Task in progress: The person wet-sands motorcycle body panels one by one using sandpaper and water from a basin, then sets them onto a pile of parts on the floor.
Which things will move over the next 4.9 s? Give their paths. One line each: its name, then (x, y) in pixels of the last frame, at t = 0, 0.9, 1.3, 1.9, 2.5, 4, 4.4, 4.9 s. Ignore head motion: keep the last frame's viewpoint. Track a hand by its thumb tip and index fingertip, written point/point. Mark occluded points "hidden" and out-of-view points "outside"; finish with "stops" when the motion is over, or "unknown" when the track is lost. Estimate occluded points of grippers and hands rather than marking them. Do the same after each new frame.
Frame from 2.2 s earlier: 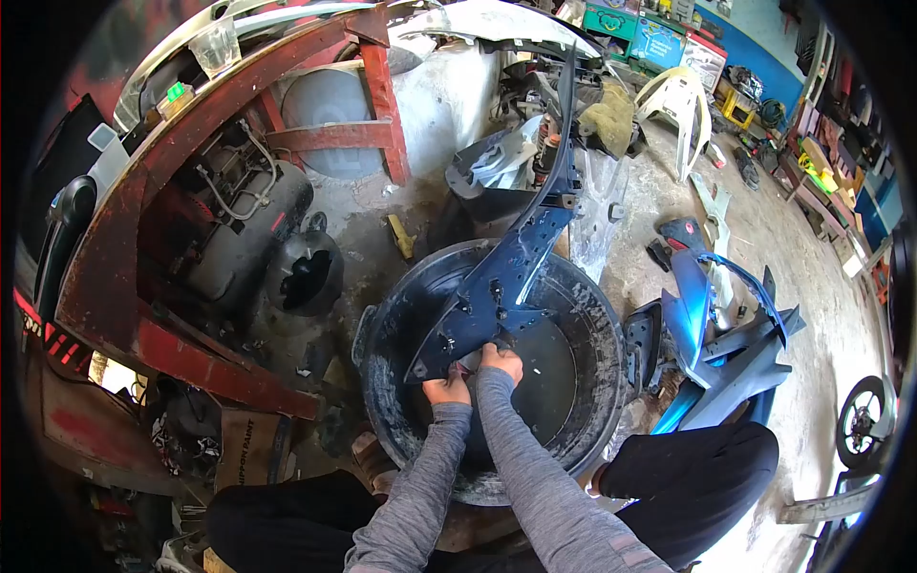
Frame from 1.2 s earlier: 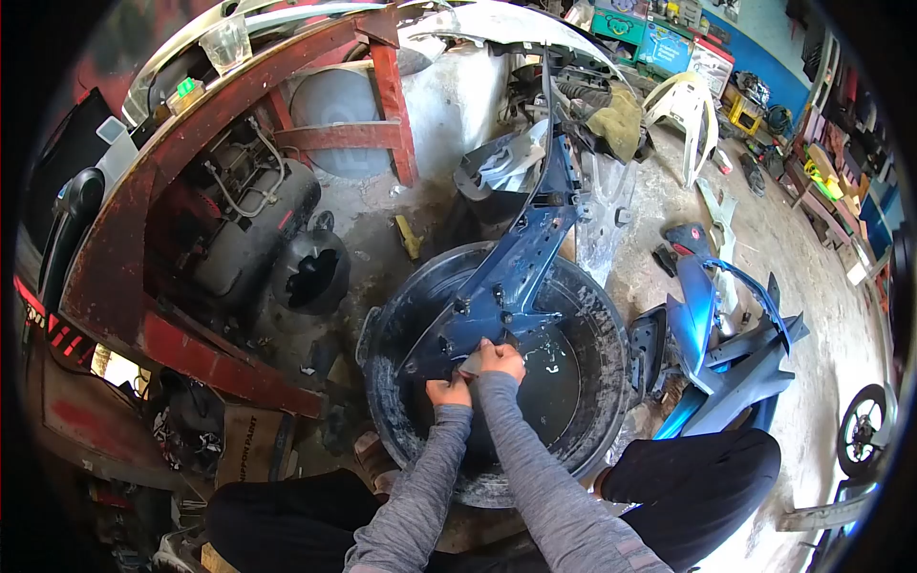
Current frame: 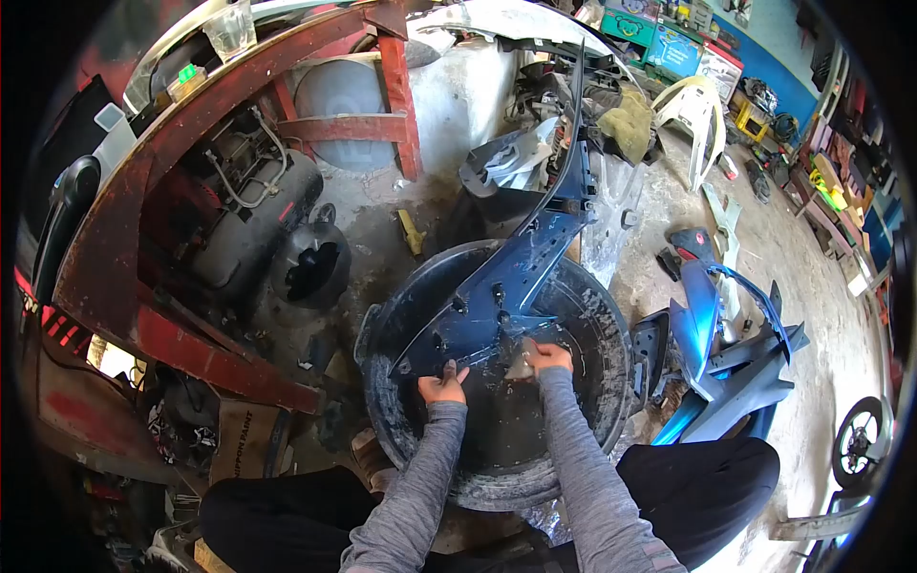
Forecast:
small gray sandpaper piece: (520, 361) (470, 361) (477, 370) (497, 374) (486, 368) (470, 382) (473, 378) (481, 378)
left hand: (449, 357)/(442, 364) (458, 361)/(453, 355) (465, 362)/(455, 352) (466, 359)/(453, 359) (449, 356)/(461, 348) (457, 360)/(458, 354) (463, 353)/(467, 348) (393, 347)/(451, 326)
right hand: (526, 348)/(533, 344) (472, 350)/(475, 342) (483, 342)/(482, 335) (510, 368)/(507, 357) (495, 362)/(493, 356) (483, 367)/(481, 363) (481, 368)/(478, 359) (491, 374)/(488, 368)

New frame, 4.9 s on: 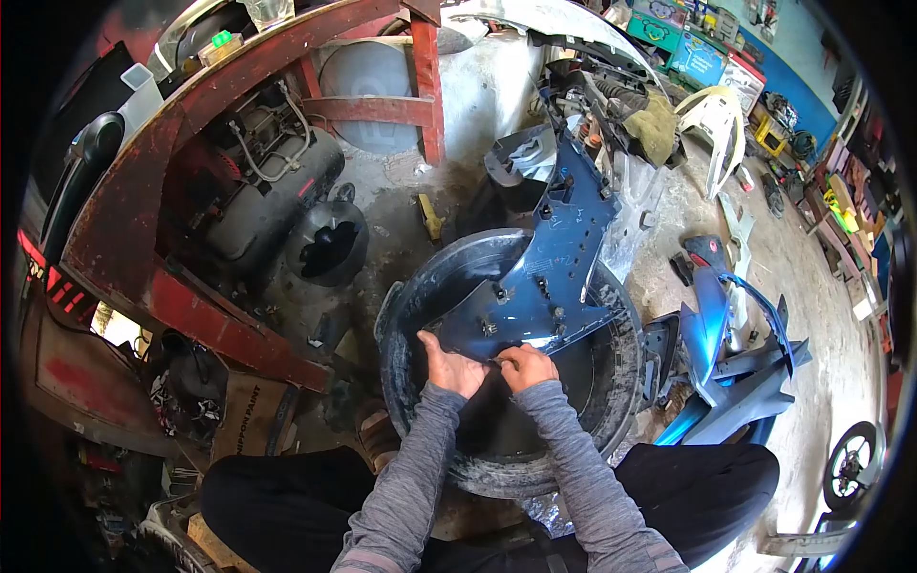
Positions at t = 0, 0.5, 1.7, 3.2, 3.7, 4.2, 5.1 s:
dark blue motorcycle fairing panel: (552, 259) (555, 265) (509, 188) (509, 193) (483, 203) (495, 196) (504, 199)
small gray sandpaper piece: (497, 364) (508, 375) (507, 346) (498, 346) (496, 368) (500, 365) (497, 310)
left hand: (414, 327)/(472, 310) (453, 345)/(480, 331) (484, 346)/(488, 301) (493, 315)/(502, 313) (495, 332)/(498, 318) (494, 333)/(493, 311) (501, 328)/(494, 305)
right hand: (508, 361)/(505, 354) (516, 370)/(514, 366) (516, 342)/(512, 335) (510, 351)/(498, 344) (507, 371)/(500, 363) (505, 374)/(497, 365) (490, 321)/(500, 306)

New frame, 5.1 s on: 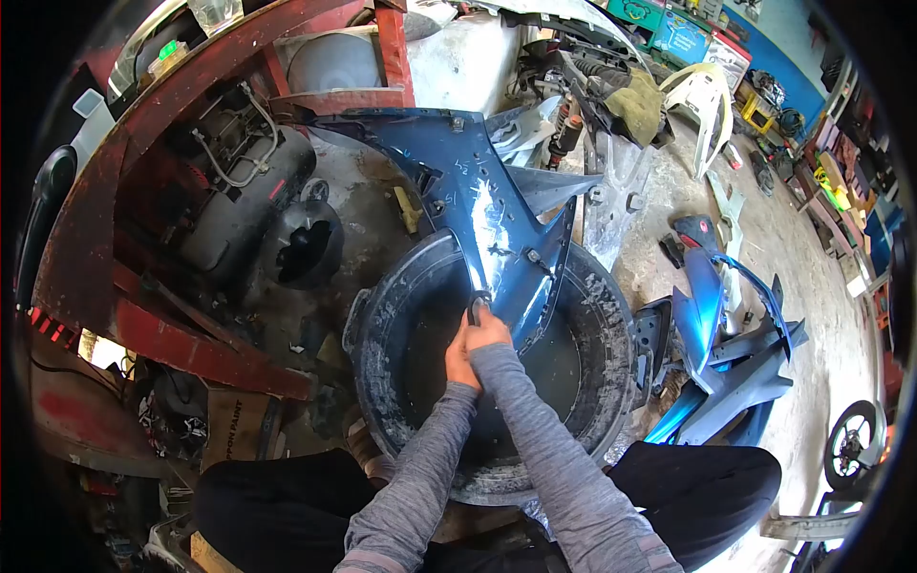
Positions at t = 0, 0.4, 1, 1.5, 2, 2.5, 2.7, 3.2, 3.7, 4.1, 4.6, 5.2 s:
dark blue motorcycle fairing panel: (477, 189) (484, 182) (490, 185) (505, 182) (507, 188) (505, 184) (508, 181) (466, 166) (422, 217) (431, 221) (431, 212) (421, 207)
small gray sandpaper piece: (476, 308) (481, 311) (481, 315) (482, 324) (493, 326) (485, 324) (486, 310) (503, 312) (520, 332) (511, 322) stops
left hand: (481, 328)/(473, 304) (480, 325)/(470, 302) (484, 329)/(467, 300) (488, 336)/(476, 299) (490, 333)/(477, 298) (489, 329)/(475, 300) (491, 327)/(482, 308) (483, 308)/(486, 276) (491, 272)/(494, 278) (495, 280)/(499, 286) (494, 272)/(498, 282) (489, 265)/(493, 274)
right hand: (469, 321)/(480, 304) (475, 323)/(487, 305) (479, 331)/(488, 315) (493, 332)/(493, 307) (489, 344)/(493, 328) (474, 340)/(485, 311) (476, 320)/(493, 287) (508, 327)/(504, 294) (529, 350)/(521, 322) (521, 348)/(514, 314) (523, 350)/(517, 311) (523, 345)/(513, 320)

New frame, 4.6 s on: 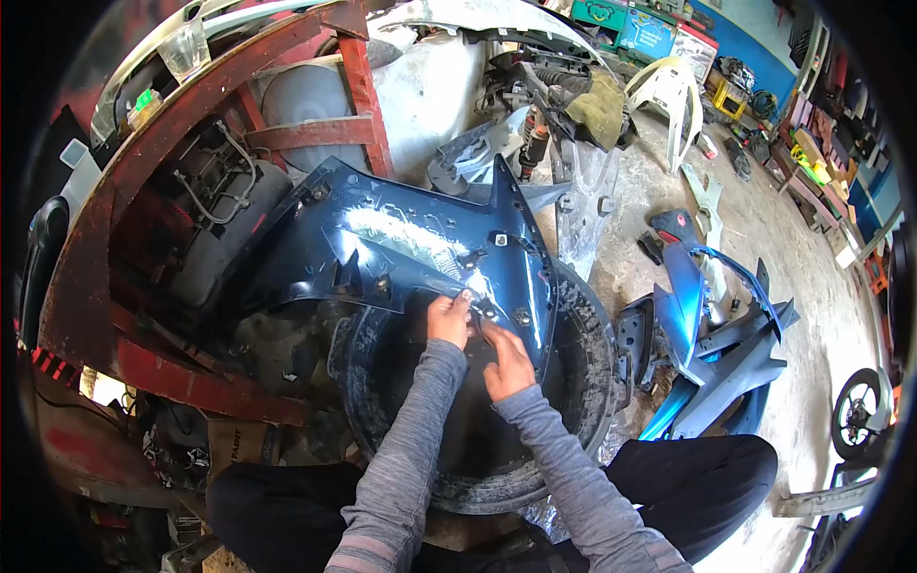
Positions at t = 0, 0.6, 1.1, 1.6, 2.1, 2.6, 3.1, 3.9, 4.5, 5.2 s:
dark blue motorcycle fairing panel: (401, 238) (392, 234) (391, 237) (393, 234) (409, 235) (383, 239) (375, 259) (376, 252) (384, 231) (389, 232)
small gray sandpaper piece: (484, 331) (480, 336) (479, 339) (480, 339) (480, 319) (485, 358) (530, 395) (530, 393) (469, 346) (474, 330)
left hand: (467, 290)/(471, 299) (461, 284)/(466, 292) (459, 285)/(461, 294) (460, 285)/(461, 295) (469, 290)/(471, 300) (440, 291)/(442, 300) (431, 304)/(426, 318) (430, 299)/(433, 305) (434, 291)/(434, 299) (439, 292)/(440, 297)
right hand: (500, 362)/(490, 326) (500, 357)/(487, 334) (505, 349)/(485, 331) (508, 347)/(489, 333) (496, 341)/(480, 320) (507, 362)/(492, 346) (534, 369)/(532, 365) (536, 372)/(534, 367) (482, 356)/(470, 341) (482, 345)/(470, 325)

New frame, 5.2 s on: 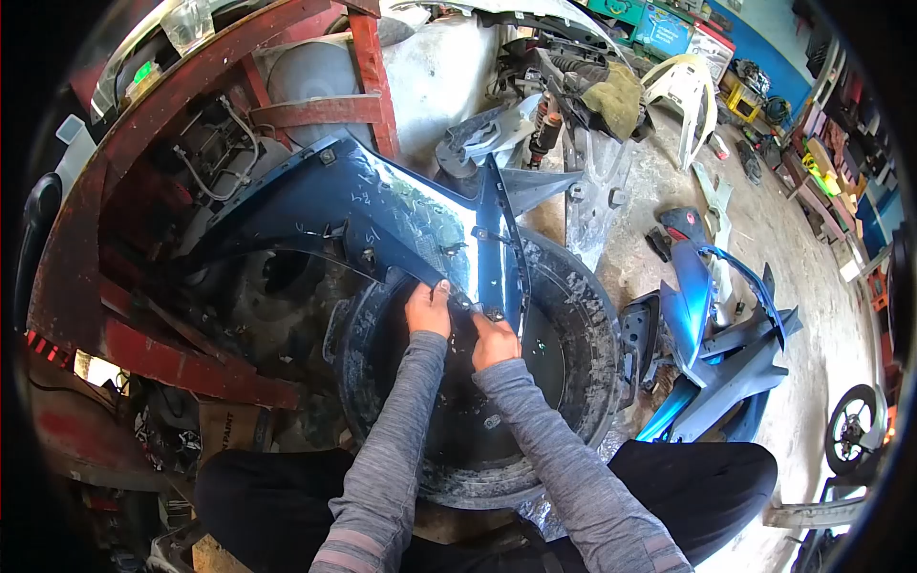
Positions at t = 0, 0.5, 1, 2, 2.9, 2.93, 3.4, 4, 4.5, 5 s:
dark blue motorcycle fairing panel: (393, 212) (392, 202) (379, 192) (420, 165) (385, 166) (379, 167) (367, 181) (386, 177) (379, 177) (415, 167)
small gray sandpaper piece: (477, 318) (476, 336) (475, 357) (497, 374) (504, 367) (502, 368) (494, 364) (507, 360) (507, 347) (499, 350)
left hand: (442, 277)/(443, 282) (442, 277)/(438, 274) (430, 265)/(426, 258) (469, 311)/(447, 263) (469, 289)/(451, 258) (469, 289)/(451, 258) (466, 290)/(439, 265) (469, 299)/(445, 270) (470, 299)/(443, 269) (480, 307)/(463, 270)
right hand: (485, 334)/(473, 313) (484, 352)/(480, 329) (496, 367)/(477, 353) (492, 363)/(494, 343) (503, 351)/(509, 345) (500, 350)/(507, 346) (494, 350)/(506, 355) (500, 355)/(511, 359) (505, 337)/(521, 346) (492, 349)/(504, 348)

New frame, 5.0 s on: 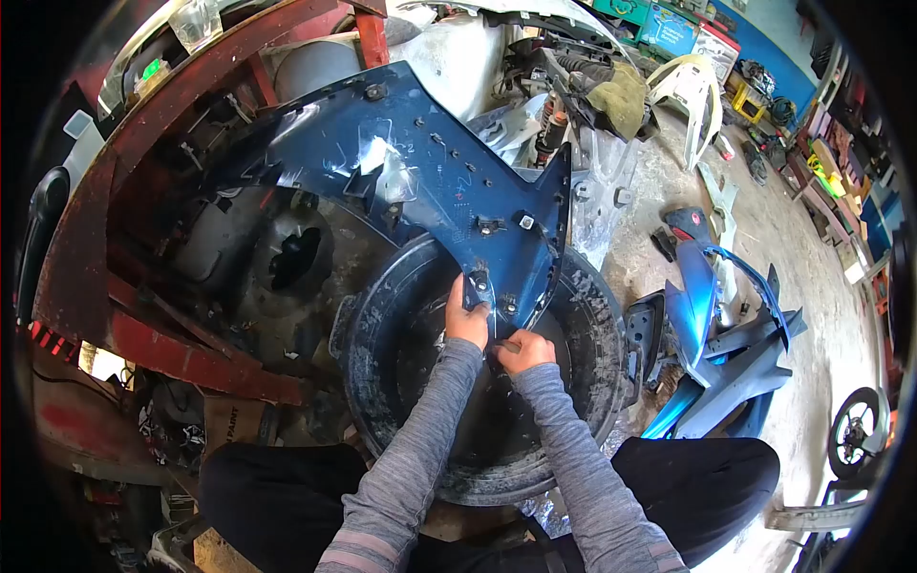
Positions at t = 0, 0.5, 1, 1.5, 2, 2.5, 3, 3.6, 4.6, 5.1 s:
dark blue motorcycle fairing panel: (423, 165) (430, 161) (424, 165) (420, 175) (419, 175) (398, 191) (381, 186) (373, 168) (424, 163) (430, 179)
small gray sandpaper piece: (504, 347) (497, 353) (506, 344) (508, 332) (501, 338) (535, 370) (516, 346) (529, 358) (491, 332) (489, 346)
left hand: (486, 304)/(470, 267) (489, 304)/(477, 267) (487, 307)/(469, 271) (482, 312)/(459, 279) (476, 307)/(460, 276) (454, 298)/(438, 276) (452, 288)/(436, 270) (461, 262)/(444, 243) (471, 283)/(458, 262) (473, 295)/(463, 277)
right hand: (498, 346)/(510, 345) (495, 347)/(508, 340) (502, 343)/(517, 340) (505, 331)/(517, 329) (498, 323)/(513, 326) (532, 359)/(539, 358) (514, 336)/(513, 326) (534, 349)/(531, 338) (491, 338)/(496, 330) (491, 353)/(497, 345)

